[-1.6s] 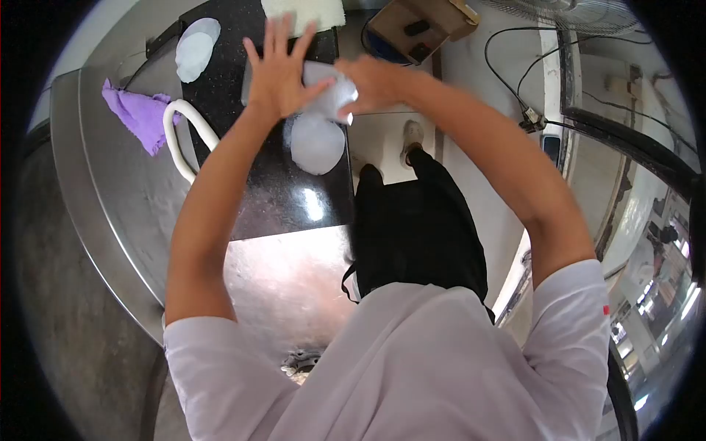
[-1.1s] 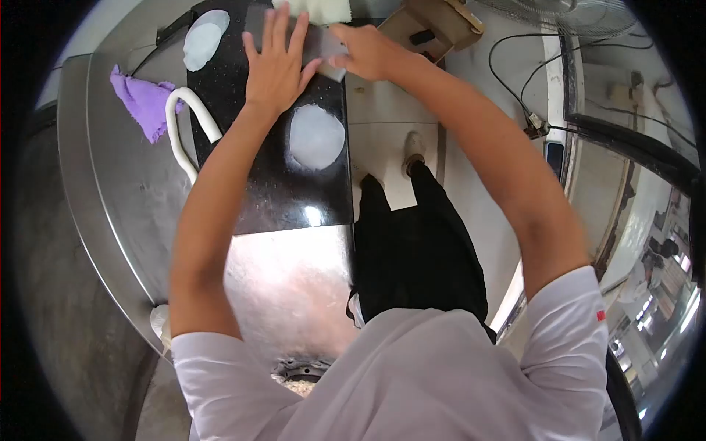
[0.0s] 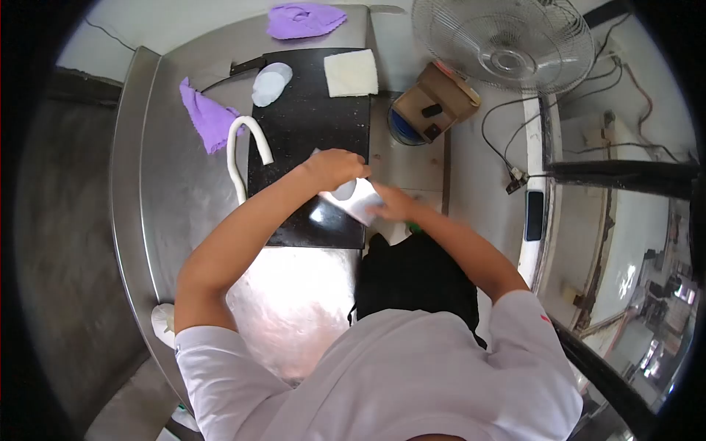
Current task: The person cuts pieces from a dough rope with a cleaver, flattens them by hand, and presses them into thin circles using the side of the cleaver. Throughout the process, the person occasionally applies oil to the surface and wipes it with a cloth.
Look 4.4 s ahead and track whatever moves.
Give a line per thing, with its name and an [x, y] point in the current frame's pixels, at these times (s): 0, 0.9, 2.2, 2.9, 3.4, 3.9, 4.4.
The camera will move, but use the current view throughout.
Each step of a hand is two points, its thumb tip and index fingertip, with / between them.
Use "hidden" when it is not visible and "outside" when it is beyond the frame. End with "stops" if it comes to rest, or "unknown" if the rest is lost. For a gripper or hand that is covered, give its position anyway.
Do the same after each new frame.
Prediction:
green-handled cleaver: [360, 202] [340, 138] [306, 139] stops
thin round dough wrapper: [343, 187] [267, 89] stops
left hand: [342, 173]/[358, 170] [255, 98]/[241, 92] [386, 191]/[382, 183] [548, 306]/[555, 324] [575, 352]/[555, 381] [558, 364]/[538, 396] [551, 381]/[539, 386]
right hand: [366, 208]/[366, 189] [371, 136]/[374, 130] [446, 209]/[446, 205] [627, 274]/[618, 288] [611, 289]/[613, 265] [586, 253]/[577, 220] [580, 233]/[569, 202]

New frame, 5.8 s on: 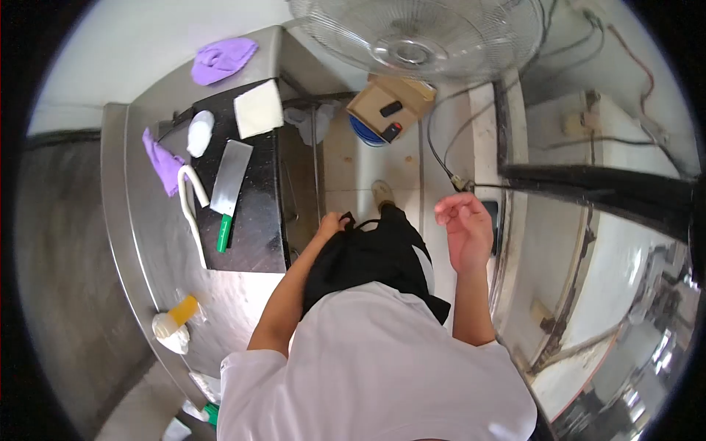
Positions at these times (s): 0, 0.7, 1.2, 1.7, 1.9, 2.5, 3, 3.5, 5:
left hand: [348, 210]/[343, 216] [324, 234]/[326, 237] [319, 299]/[322, 290] [309, 304]/[315, 295] [296, 305]/[307, 294] [247, 335]/[250, 313] outside [240, 367]/[259, 370] [290, 288]/[298, 298]
right hand: [463, 205]/[449, 196] [312, 223]/[303, 201] [245, 345]/[227, 333] [239, 327]/[239, 321] [292, 280]/[296, 265] [281, 275]/[301, 275] [295, 269]/[304, 278] [253, 256]/[256, 258] [259, 212]/[262, 206]

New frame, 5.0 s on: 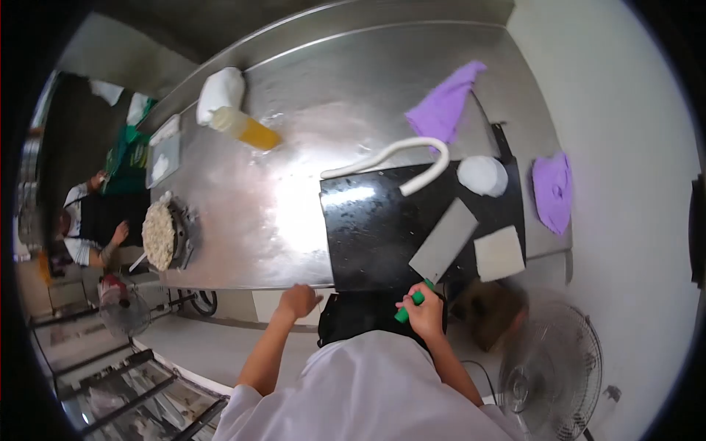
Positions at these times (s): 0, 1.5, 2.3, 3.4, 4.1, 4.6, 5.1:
green-handled cleaver: [443, 243] [447, 219] [454, 330] [507, 270] [438, 319] [371, 277] [402, 258]
small white dough piece: hidden [376, 214] [379, 264] hidden [381, 266] stops
left hand: [322, 293]/[311, 297] [377, 214]/[371, 200] [380, 255]/[393, 242] [414, 286]/[419, 249] [432, 233]/[431, 216] [398, 276]/[417, 244] [416, 274]/[453, 251]
right hand: [407, 291]/[413, 292] [427, 276]/[441, 261] [412, 351]/[416, 348] [491, 277]/[487, 286] [425, 331]/[412, 341] [371, 295]/[385, 300] [383, 283]/[410, 285]

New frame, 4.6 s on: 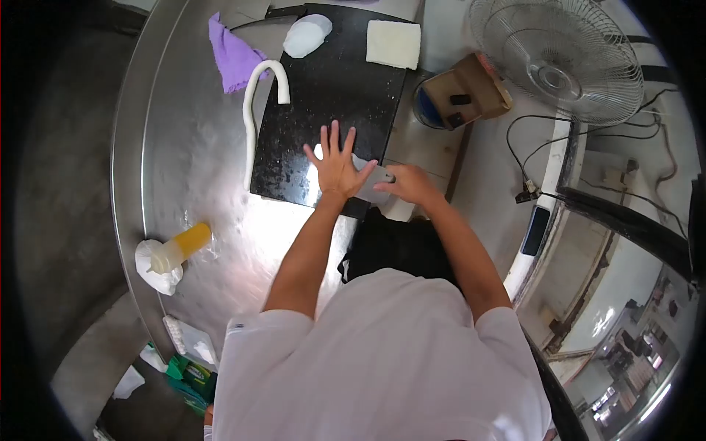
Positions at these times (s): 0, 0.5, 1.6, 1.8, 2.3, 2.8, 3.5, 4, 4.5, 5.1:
green-handled cleaver: [360, 178] [354, 137] [360, 173] [373, 150] [372, 138] [372, 123] [379, 138] [377, 124] [363, 136] [366, 130]
left hand: [367, 147]/[339, 115] [374, 129]/[363, 83] [384, 168]/[395, 119] [391, 154]/[398, 107] [392, 134]/[382, 89] [390, 119]/[372, 76] [397, 129]/[383, 83] [399, 117]/[381, 70] [378, 135]/[385, 89] [382, 134]/[394, 89]
right hand: [378, 184]/[393, 173] [370, 166]/[386, 141] [371, 199]/[390, 173] [382, 183]/[402, 161] [390, 166]/[401, 138] [399, 154]/[397, 119] [402, 165]/[402, 136] [403, 153]/[400, 121] [378, 164]/[389, 135] [379, 165]/[394, 136]

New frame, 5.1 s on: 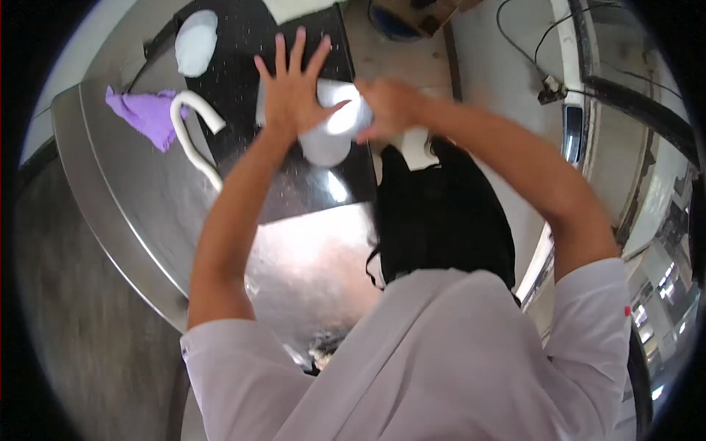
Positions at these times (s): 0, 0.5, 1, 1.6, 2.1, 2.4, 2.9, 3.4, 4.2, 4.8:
green-handled cleaver: [324, 105] [320, 44] [410, 114] [311, 69] [310, 68] [312, 67] [313, 68] [314, 73] [349, 141] [367, 162]
small white dough piece: [325, 143] [325, 143] [325, 143] [325, 143] [322, 147] [319, 146] [326, 148] [321, 146] [327, 148] [252, 74]
left hand: [347, 98]/[330, 39] [319, 121]/[337, 78] [320, 128]/[329, 124] [319, 126]/[327, 121] [324, 127]/[326, 122] [320, 122]/[327, 116] [317, 128]/[331, 121] [318, 117]/[326, 110] [312, 139]/[316, 132] [242, 81]/[236, 62]
right hand: [363, 136]/[364, 91] [351, 84]/[355, 58] [441, 155]/[444, 127] [344, 94]/[351, 63] [342, 89]/[344, 68] [342, 89]/[347, 69] [340, 98]/[349, 72] [344, 103]/[355, 77] [379, 152]/[372, 119] [406, 171]/[402, 142]

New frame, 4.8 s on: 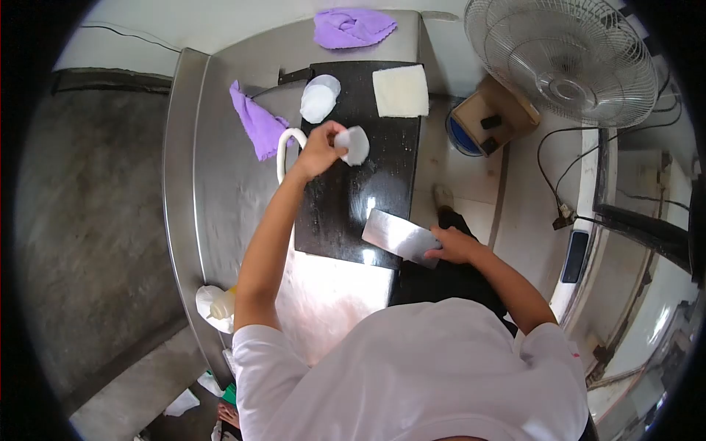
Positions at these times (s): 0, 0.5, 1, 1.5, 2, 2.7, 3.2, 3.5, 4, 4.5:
green-handled cleaver: [403, 238] [401, 224] [396, 179] [348, 150] [316, 173] [253, 168] [235, 155] [231, 161] [232, 180] [205, 209]
small white dough piece: [352, 146] [313, 113] stops
long white dough rope: [281, 163] [281, 163] [281, 174] [281, 185] [276, 189] [276, 180] stops
black-handled cleaver: [264, 92] [264, 92] [264, 92] [264, 92] [264, 92] [269, 90] [266, 151] [245, 181] [233, 179] [213, 145]
left hand: [345, 148]/[346, 133] [297, 106]/[288, 94] [300, 152]/[291, 146] [330, 234]/[319, 227] [329, 240]/[319, 236] [300, 189]/[307, 204] [278, 168]/[283, 184] [274, 177]/[279, 193] [274, 189]/[280, 202] [256, 204]/[252, 212]
right hand: [427, 254]/[432, 233] [426, 235]/[434, 217] [423, 199]/[423, 187] [370, 177]/[370, 171] [334, 198]/[333, 190] [296, 79]/[291, 67] [271, 128]/[284, 118] [257, 140]/[268, 125] [245, 144]/[253, 126] [247, 128]/[267, 123]

